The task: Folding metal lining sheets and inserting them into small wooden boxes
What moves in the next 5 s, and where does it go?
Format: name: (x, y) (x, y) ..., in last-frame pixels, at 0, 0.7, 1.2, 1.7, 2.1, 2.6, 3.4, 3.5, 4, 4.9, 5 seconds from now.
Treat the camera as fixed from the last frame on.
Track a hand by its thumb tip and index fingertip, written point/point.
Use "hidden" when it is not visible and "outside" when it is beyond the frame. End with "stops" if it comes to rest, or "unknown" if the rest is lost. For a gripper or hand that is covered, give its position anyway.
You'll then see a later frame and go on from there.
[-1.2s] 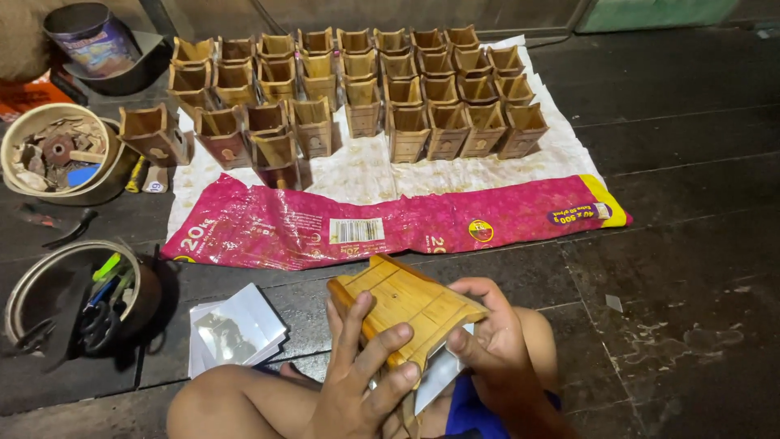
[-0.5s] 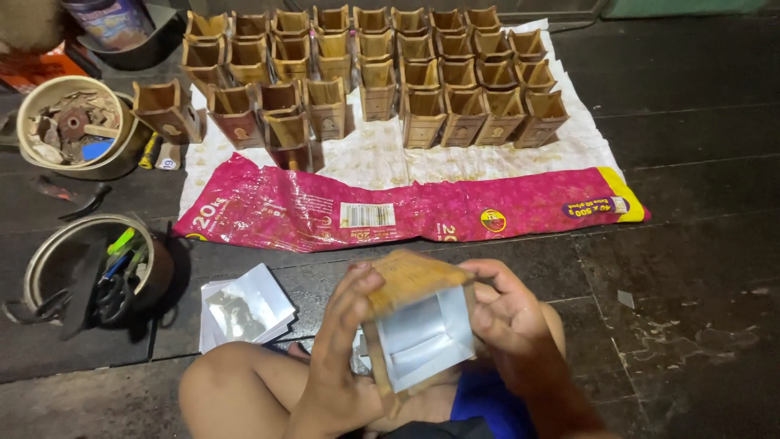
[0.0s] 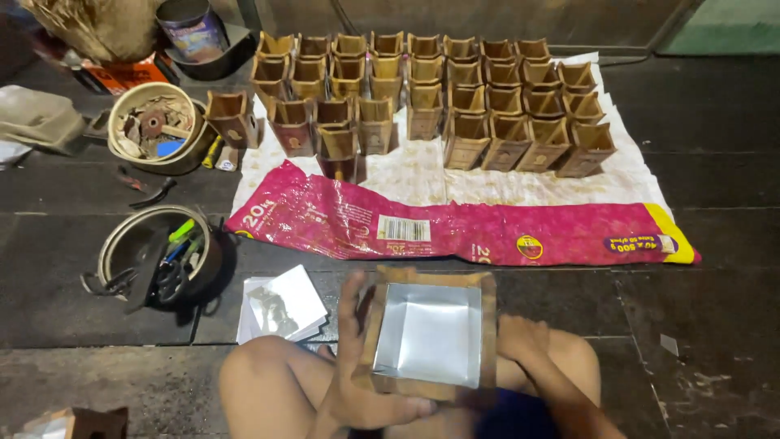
small wooden box: (429, 338) (420, 344) (437, 307) (436, 321) (434, 322) (438, 321) (441, 316) stops
folded metal lining: (428, 334) (398, 334) (437, 307) (436, 321) (434, 322) (438, 321) (441, 315) stops
left hand: (427, 410)/(362, 279) (402, 408)/(367, 324) (439, 340)/(426, 301) (416, 313)/(407, 302) (415, 313)/(413, 303) (412, 317)/(408, 306) (420, 319)/(409, 302) (421, 319)/(411, 303) (433, 340)/(419, 304) (436, 342)/(417, 300) (440, 347)/(418, 300)
right hand: (490, 322)/(494, 329) (475, 318)/(470, 316) (460, 302)/(460, 296) (460, 322)/(463, 309) (459, 324)/(466, 318) (465, 323)/(478, 304) (451, 328)/(458, 336) (453, 326)/(458, 334) (465, 328)/(468, 337) (466, 334)/(459, 323) (468, 332)/(460, 313)

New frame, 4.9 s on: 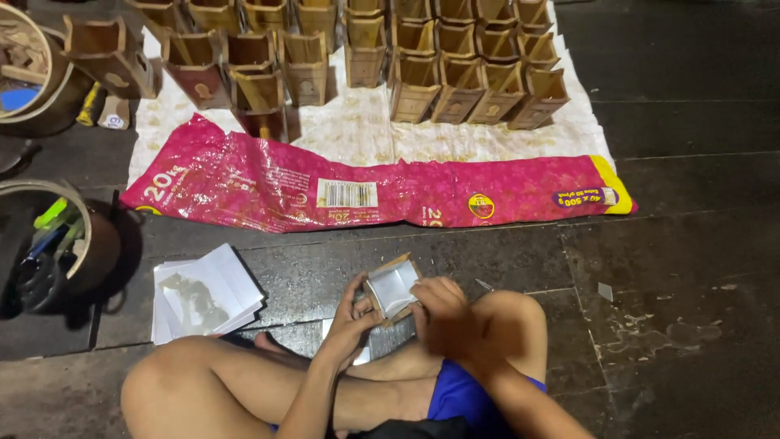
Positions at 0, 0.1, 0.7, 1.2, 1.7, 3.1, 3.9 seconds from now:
small wooden box: (394, 290) (393, 289) (397, 296) (397, 290) (397, 288) (372, 302) hidden
folded metal lining: (395, 289) (395, 290) (399, 299) (401, 290) (399, 287) (425, 280) (375, 335)
left hand: (387, 317)/(365, 272) (391, 321)/(367, 271) (396, 324)/(375, 281) (389, 315)/(374, 272) (390, 315)/(372, 269) (375, 309)/(331, 260) (393, 394)/(326, 276)
right hand: (418, 307)/(410, 296) (420, 304)/(411, 284) (422, 276)/(420, 263) (422, 295)/(417, 295) (427, 292)/(414, 277) (464, 273)/(480, 262) (447, 389)/(429, 379)

